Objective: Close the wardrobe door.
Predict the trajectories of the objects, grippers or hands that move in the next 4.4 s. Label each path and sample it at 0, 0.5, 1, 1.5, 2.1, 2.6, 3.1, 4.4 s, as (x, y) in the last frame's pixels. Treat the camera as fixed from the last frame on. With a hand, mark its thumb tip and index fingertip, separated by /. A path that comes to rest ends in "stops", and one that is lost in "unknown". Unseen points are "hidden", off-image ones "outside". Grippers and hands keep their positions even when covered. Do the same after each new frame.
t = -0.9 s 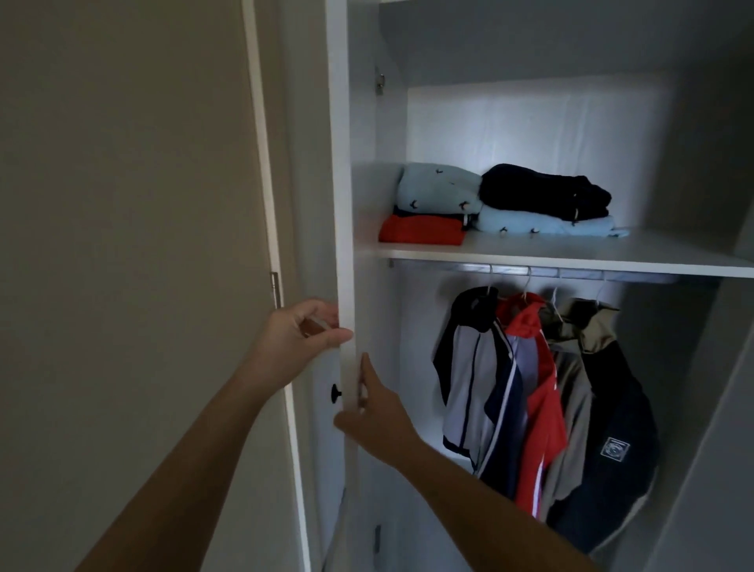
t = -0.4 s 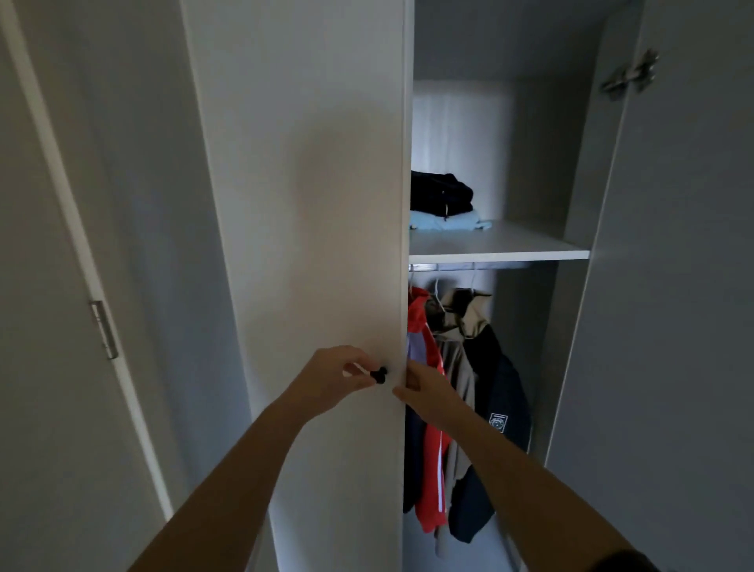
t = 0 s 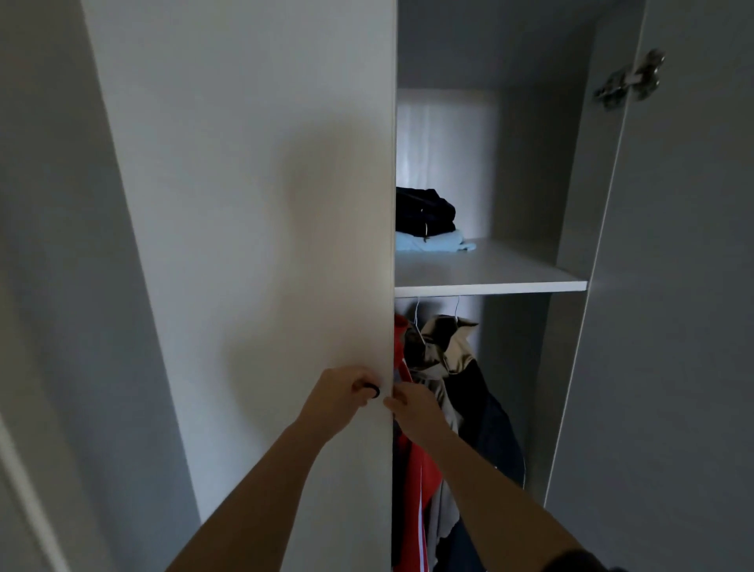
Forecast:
white wardrobe door with black knob: (672, 307) (672, 307) (672, 307) (672, 307) (701, 315) (636, 321) (516, 295) (507, 291)
left hand: (368, 393)/(374, 391) (375, 358)/(378, 358) (376, 357)/(373, 346) (607, 421)/(603, 422) outside outside (478, 339)/(472, 329) (380, 354)/(378, 357)
right hand: (390, 399)/(388, 405) (387, 366)/(381, 373) (416, 386)/(410, 386) outside/(752, 450) outside outside (482, 433)/(475, 434) (408, 357)/(402, 359)

